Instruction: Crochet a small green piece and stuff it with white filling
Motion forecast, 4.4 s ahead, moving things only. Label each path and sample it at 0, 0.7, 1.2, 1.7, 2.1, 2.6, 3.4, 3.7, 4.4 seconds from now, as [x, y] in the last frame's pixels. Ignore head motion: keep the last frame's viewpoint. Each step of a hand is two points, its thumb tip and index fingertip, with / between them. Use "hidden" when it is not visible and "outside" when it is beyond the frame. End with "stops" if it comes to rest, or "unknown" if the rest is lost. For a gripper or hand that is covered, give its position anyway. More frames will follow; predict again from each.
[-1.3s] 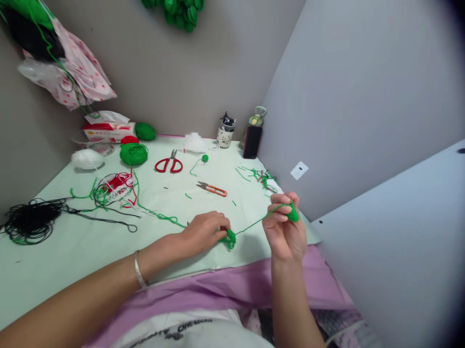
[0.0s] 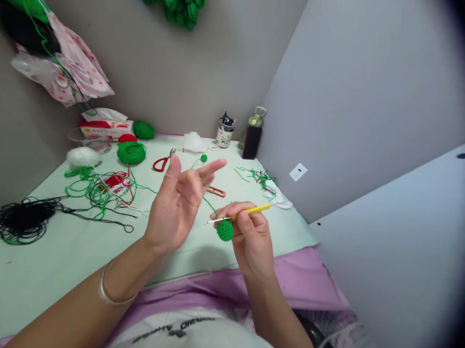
small green crochet piece: [225, 230] [211, 228] [201, 232] [201, 228] [203, 237] [205, 233] [204, 231] [209, 234] [204, 234]
yellow-handled crochet hook: [251, 211] [240, 214] [243, 219] [250, 234] [220, 257] [238, 218] [248, 229] [233, 243] [239, 217]
loose green working yarn: [142, 188] [150, 198] [149, 199] [150, 198] [152, 199] [153, 201] [147, 210] stops
left hand: [175, 157]/[209, 202] [212, 227]/[213, 200] [203, 227]/[205, 205] [204, 221]/[206, 204] [208, 223]/[210, 207] [205, 226]/[209, 211] [207, 226]/[211, 209] [211, 225]/[211, 206] [208, 231]/[211, 211]
right hand: [240, 209]/[228, 217] [228, 212]/[220, 215] [232, 218]/[219, 222] [229, 226]/[218, 224] [210, 234]/[200, 227] [226, 217]/[217, 221] [231, 225]/[221, 225] [213, 230]/[203, 225] [228, 217]/[219, 222]

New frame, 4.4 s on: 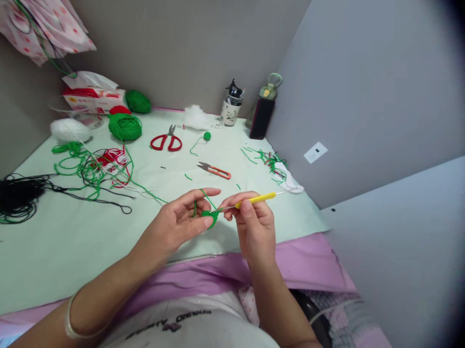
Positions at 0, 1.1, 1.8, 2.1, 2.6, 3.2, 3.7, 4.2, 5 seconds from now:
yellow-handled crochet hook: [256, 199] [231, 249] [259, 200] [230, 251] [255, 219] [258, 203] [259, 228] [257, 213] [257, 200]
left hand: [216, 216]/[219, 191] [219, 206]/[222, 190] [212, 211]/[219, 195] [217, 210]/[211, 178] [222, 212]/[220, 186] [216, 212]/[223, 194] [216, 212]/[214, 187] [217, 208]/[221, 190] [213, 208]/[221, 195]
right hand: [242, 199]/[230, 205] [220, 220]/[207, 212] [243, 201]/[230, 206] [219, 223]/[205, 216] [226, 211]/[217, 206] [241, 201]/[231, 205] [231, 220]/[217, 216] [235, 207]/[223, 207] [244, 198]/[231, 205]

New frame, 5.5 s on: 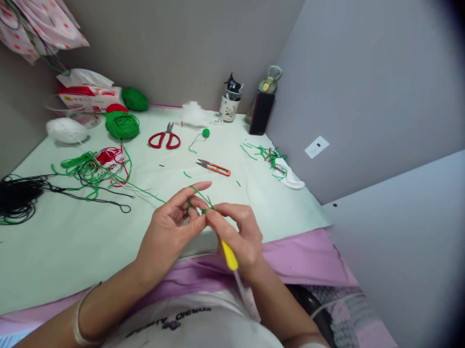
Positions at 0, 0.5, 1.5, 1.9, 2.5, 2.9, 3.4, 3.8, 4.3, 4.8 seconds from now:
small green crochet piece: [205, 212] [210, 214] [211, 219] [207, 216] [206, 215] [206, 215] [209, 218] [203, 212] [210, 215] [208, 216]
yellow-handled crochet hook: [230, 254] [257, 218] [255, 201] [261, 202] [263, 208] [247, 237] [255, 196] [251, 236] [255, 210] [259, 208]
left hand: [214, 207]/[210, 183] [218, 207]/[217, 185] [216, 216]/[219, 190] [213, 214]/[214, 191] [211, 205]/[213, 184] [212, 202]/[218, 190] [210, 210]/[216, 192] [211, 212]/[212, 187] [215, 208]/[218, 186] [211, 205]/[216, 188]
right hand: [215, 223]/[202, 217] [225, 211]/[214, 206] [234, 201]/[223, 203] [240, 202]/[226, 206] [243, 204]/[228, 207] [223, 216]/[211, 208] [240, 195]/[227, 201] [221, 223]/[207, 215] [231, 205]/[219, 205] [236, 204]/[224, 204]

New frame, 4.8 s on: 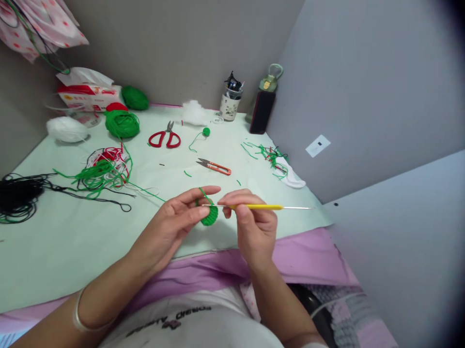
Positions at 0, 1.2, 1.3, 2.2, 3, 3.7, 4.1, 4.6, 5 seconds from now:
yellow-handled crochet hook: [262, 207] [257, 214] [248, 225] [260, 198] [226, 257] [263, 206] [240, 240] [257, 207] [254, 196]
left hand: [213, 204]/[218, 187] [218, 209]/[220, 185] [216, 206]/[214, 181] [212, 210]/[216, 189] [216, 213]/[215, 187] [213, 205]/[216, 184] [216, 206]/[214, 182] [216, 211]/[223, 193] [211, 210]/[216, 194]
right hand: [238, 203]/[226, 203] [228, 207]/[217, 204] [220, 213]/[210, 205] [241, 200]/[227, 205] [211, 221]/[199, 218] [242, 203]/[232, 207] [218, 216]/[206, 210] [232, 202]/[222, 201] [242, 195]/[231, 203]

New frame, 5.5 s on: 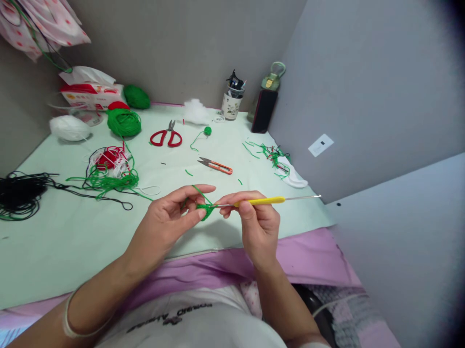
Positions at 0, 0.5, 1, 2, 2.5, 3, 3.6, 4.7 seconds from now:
yellow-handled crochet hook: [262, 201] [266, 205] [249, 234] [266, 207] [249, 247] [261, 211] [256, 207] [260, 197]
loose green working yarn: [140, 194] [140, 193] [141, 194] [139, 193] [138, 191] [132, 188] stops
left hand: [210, 206]/[213, 190] [209, 207]/[213, 188] [217, 215]/[222, 204] [207, 206]/[212, 192] [213, 203]/[208, 175] [214, 206]/[217, 183] [217, 207]/[219, 186] [212, 208]/[216, 191]
right hand: [241, 201]/[226, 203] [243, 203]/[228, 205] [225, 215]/[213, 210] [238, 205]/[224, 203] [217, 219]/[207, 213] [234, 204]/[222, 205] [226, 202]/[215, 200] [242, 198]/[229, 202]

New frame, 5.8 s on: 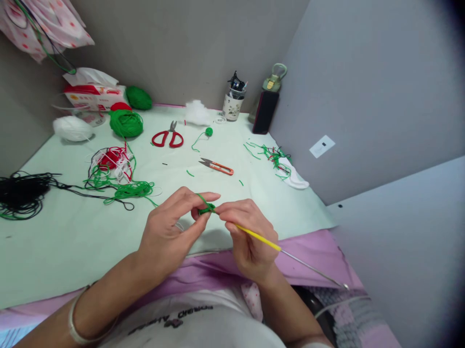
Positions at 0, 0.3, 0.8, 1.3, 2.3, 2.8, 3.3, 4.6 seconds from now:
small green crochet piece: [206, 209] [204, 205] [208, 201] [203, 212] [211, 218] [208, 215] [207, 214] [211, 214]
yellow-handled crochet hook: [259, 238] [240, 260] [232, 251] [267, 212] [255, 210] [256, 194] [266, 225] [260, 198]
left hand: [209, 210]/[222, 201] [203, 204]/[213, 187] [210, 203]/[208, 180] [207, 207]/[211, 187] [214, 210]/[220, 190] [210, 208]/[215, 193] [209, 209]/[215, 194] [214, 213]/[216, 190]
right hand: [228, 224]/[214, 220] [218, 224]/[206, 219] [213, 219]/[203, 210] [243, 207]/[232, 207] [229, 206]/[218, 205] [243, 193]/[232, 202] [236, 217]/[222, 214] [245, 196]/[234, 201]

